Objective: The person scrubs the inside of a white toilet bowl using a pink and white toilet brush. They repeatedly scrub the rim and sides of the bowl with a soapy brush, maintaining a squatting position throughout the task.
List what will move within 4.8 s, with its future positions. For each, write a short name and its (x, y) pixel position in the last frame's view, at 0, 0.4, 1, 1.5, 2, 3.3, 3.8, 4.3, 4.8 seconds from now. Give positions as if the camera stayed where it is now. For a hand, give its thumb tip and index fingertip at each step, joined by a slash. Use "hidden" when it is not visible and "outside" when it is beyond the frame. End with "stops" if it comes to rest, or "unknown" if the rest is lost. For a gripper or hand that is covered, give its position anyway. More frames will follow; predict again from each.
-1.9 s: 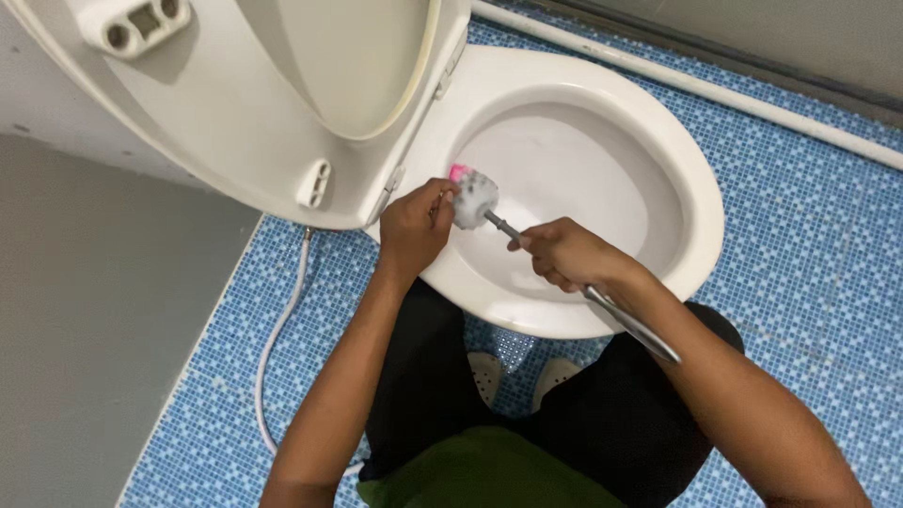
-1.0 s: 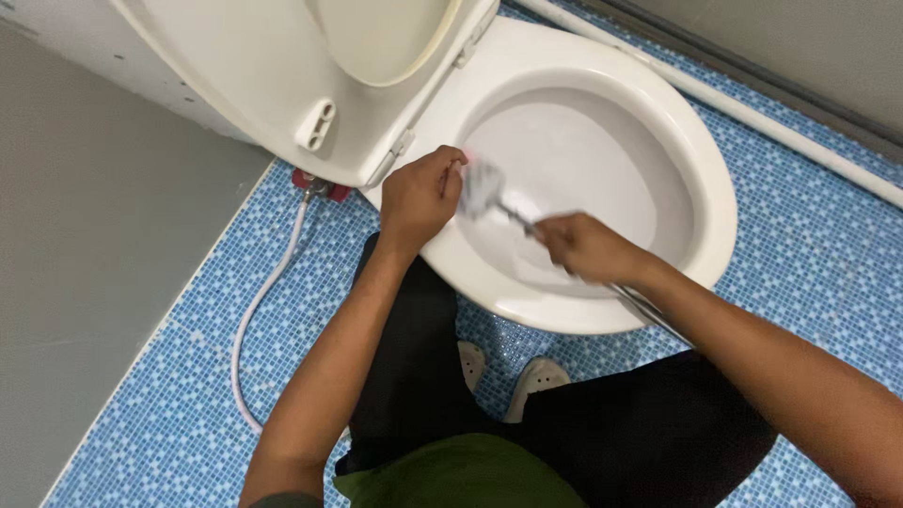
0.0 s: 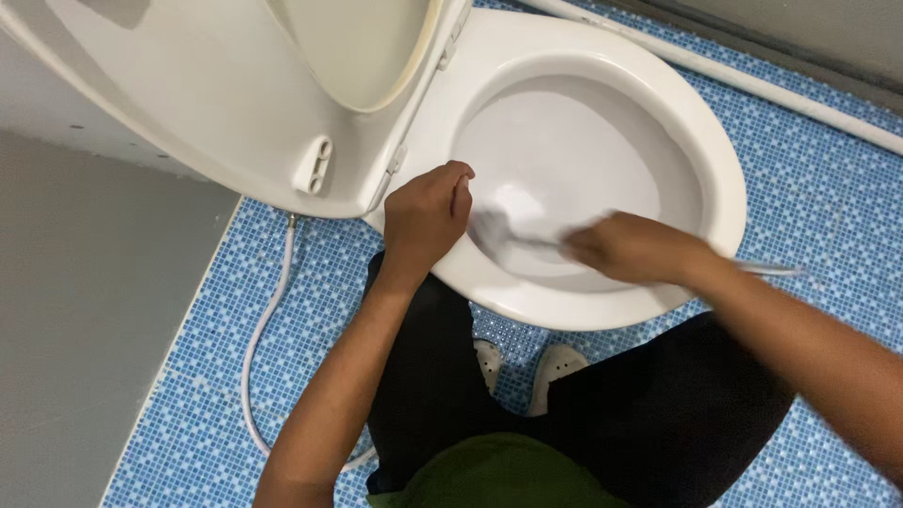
pink and white toilet brush with gray handle: (614, 255) (623, 247) (593, 223) (617, 231) (576, 242) (508, 216) (548, 233) (521, 129) (518, 134)
left hand: (465, 176)/(469, 172) (464, 178)/(466, 173) (465, 179)/(467, 173) (462, 180)/(465, 174) (551, 195)/(535, 197) (515, 230)/(512, 230) (566, 240)/(574, 235) (520, 134)/(538, 120) (520, 131)/(535, 120)
right hand: (567, 250)/(566, 249) (583, 251)/(590, 257) (545, 235)/(560, 246) (601, 233)/(585, 219) (652, 190)/(625, 181) (691, 149)/(674, 147) (707, 141)/(686, 139) (718, 140)/(697, 139) (732, 139)/(711, 135)

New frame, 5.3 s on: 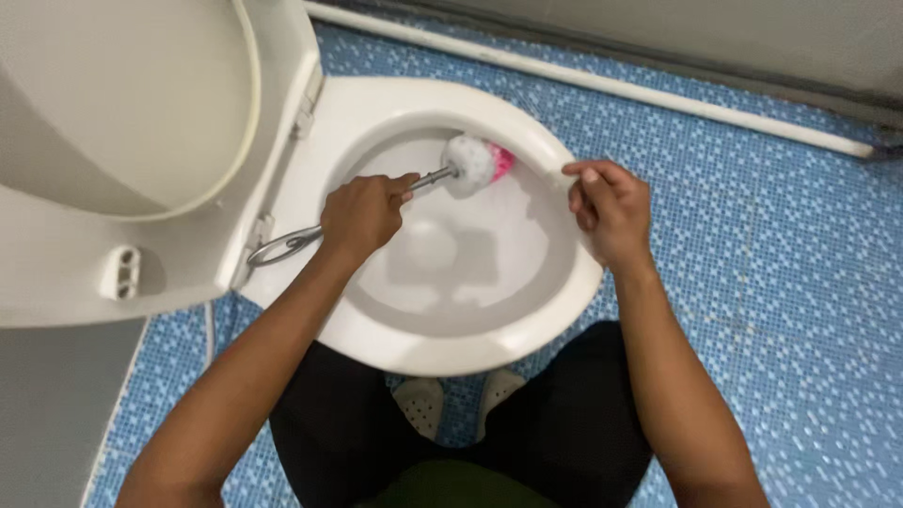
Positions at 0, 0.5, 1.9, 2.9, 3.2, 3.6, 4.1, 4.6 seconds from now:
pink and white toilet brush with gray handle: (389, 198) (406, 299) (447, 282) (439, 260) (444, 260) (441, 287) (452, 264) (435, 253)
left hand: (404, 191)/(415, 180) (441, 307)/(455, 301) (472, 279)/(462, 290) (450, 264)/(456, 259) (459, 252)/(455, 251) (459, 293)/(464, 286) (462, 257)/(470, 252) (458, 250)/(459, 246)
right hand: (590, 168)/(569, 168) (591, 168)/(574, 167) (559, 178)/(548, 176) (558, 181)/(545, 180) stops

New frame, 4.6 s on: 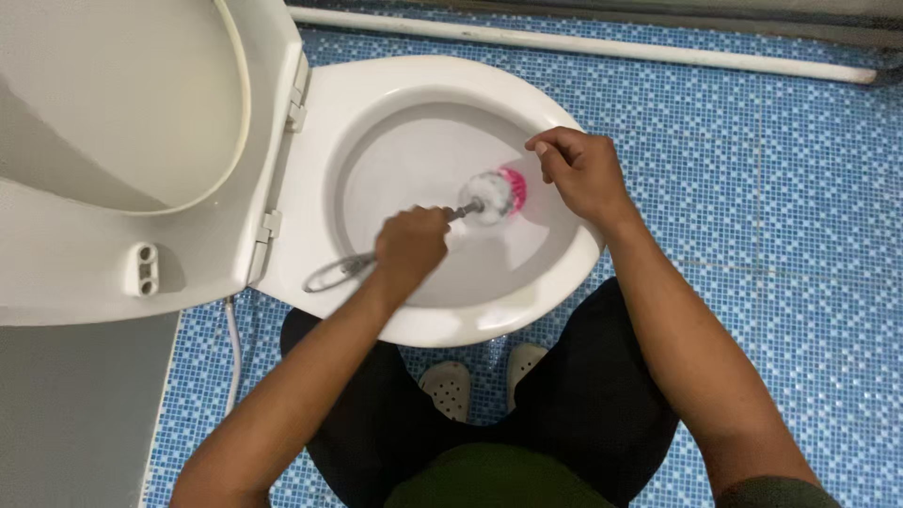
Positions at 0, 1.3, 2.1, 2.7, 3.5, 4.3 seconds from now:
pink and white toilet brush with gray handle: (423, 230) (399, 250) (423, 232) (419, 223) (478, 243) (492, 173)
left hand: (448, 226)/(449, 223) (415, 262)/(416, 270) (449, 221)/(452, 226) (413, 238)/(421, 211) (389, 201)/(394, 162) (340, 165)/(360, 143)
right hand: (539, 145)/(529, 148) (539, 143)/(529, 145) (544, 144)/(534, 144) (497, 198)/(493, 209) (449, 234)/(459, 245) (461, 171)/(456, 175)

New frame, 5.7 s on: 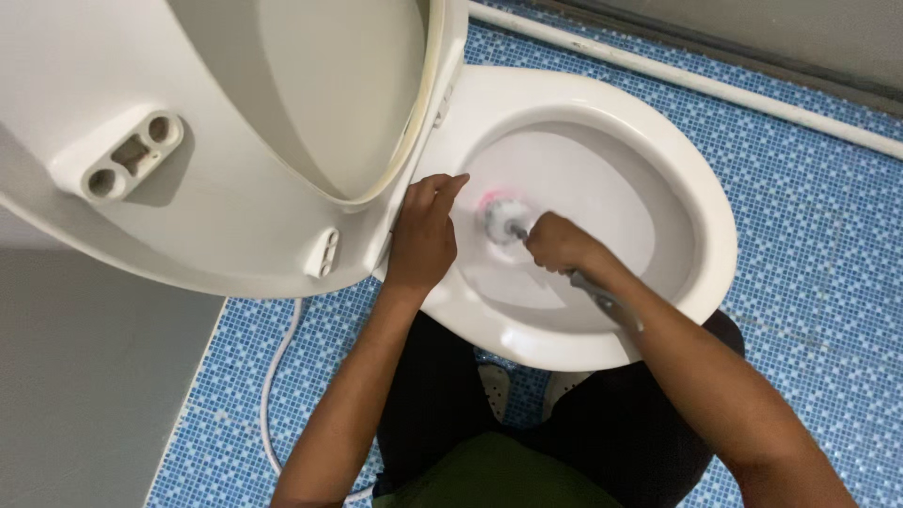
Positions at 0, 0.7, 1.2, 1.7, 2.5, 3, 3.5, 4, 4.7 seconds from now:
pink and white toilet brush with gray handle: (556, 258) (554, 263) (549, 265) (533, 268) (521, 277) (552, 256) (545, 250) (621, 229) (541, 239)
left hand: (438, 217)/(463, 177) (437, 217)/(458, 180) (438, 217)/(458, 181) (434, 213)/(452, 183) (437, 215)/(453, 186) (434, 216)/(454, 184) (462, 172)/(488, 138) (465, 148)/(493, 111) (456, 143)/(482, 106)
right hand: (531, 233)/(541, 251) (518, 236)/(530, 251) (515, 255)/(532, 267) (509, 258)/(523, 265) (500, 259)/(519, 271) (505, 233)/(517, 256) (529, 223)/(514, 214) (605, 206)/(588, 210) (541, 205)/(523, 211)

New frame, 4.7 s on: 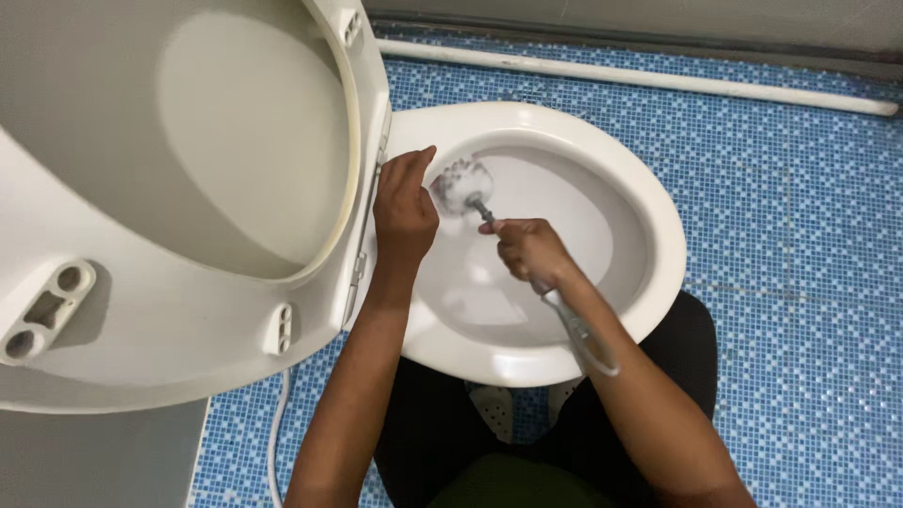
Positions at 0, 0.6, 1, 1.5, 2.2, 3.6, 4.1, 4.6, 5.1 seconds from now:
pink and white toilet brush with gray handle: (519, 257) (542, 256) (520, 258) (501, 267) (475, 282) (514, 251) (540, 249) (548, 249) (574, 246)
left hand: (415, 186)/(432, 148) (415, 193)/(433, 153) (419, 197)/(439, 158) (416, 193)/(433, 153) (399, 259)/(411, 211) (438, 313)/(434, 289) stops
right hand: (512, 225)/(496, 233) (535, 216)/(517, 214) (525, 221)/(508, 217) (487, 234)/(473, 238) (470, 238)/(453, 246) (482, 246)/(480, 261) (499, 269)/(518, 274) (533, 272)/(536, 270) (560, 265)/(551, 261)

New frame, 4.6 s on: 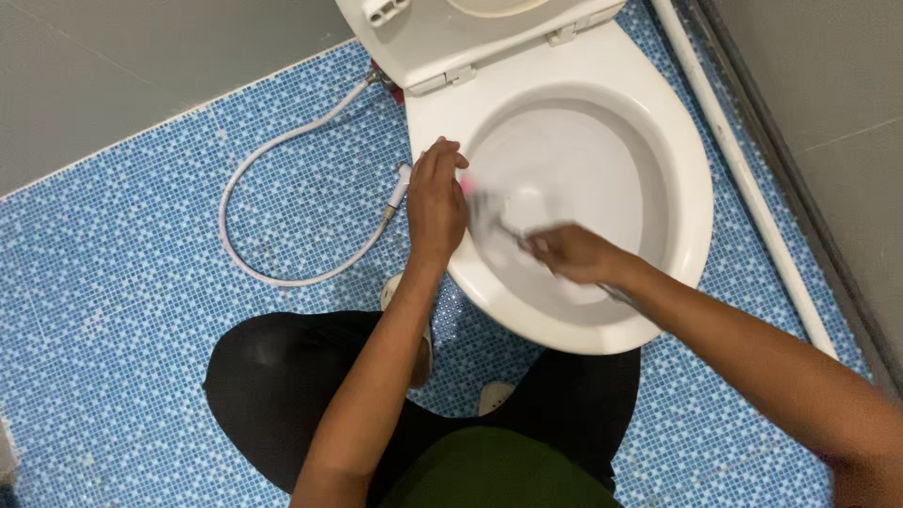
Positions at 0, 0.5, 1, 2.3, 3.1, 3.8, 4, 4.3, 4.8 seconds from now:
pink and white toilet brush with gray handle: (556, 255) (572, 278) (563, 251) (569, 214) (572, 227) (583, 232) (582, 220) (607, 260) (596, 277)
left hand: (448, 180)/(462, 165) (449, 182)/(462, 165) (446, 180)/(459, 164) (446, 181)/(463, 166) (450, 182)/(464, 166) (457, 202)/(470, 172) (457, 205)/(471, 177) (451, 202)/(470, 177) (449, 207)/(470, 189)
right hand: (528, 253)/(530, 260) (548, 275)/(545, 270) (532, 244)/(533, 246) (545, 205)/(543, 210) (555, 220)/(553, 227) (540, 228)/(548, 228) (547, 209)/(554, 217) (569, 252)/(567, 250) (537, 259)/(544, 259)

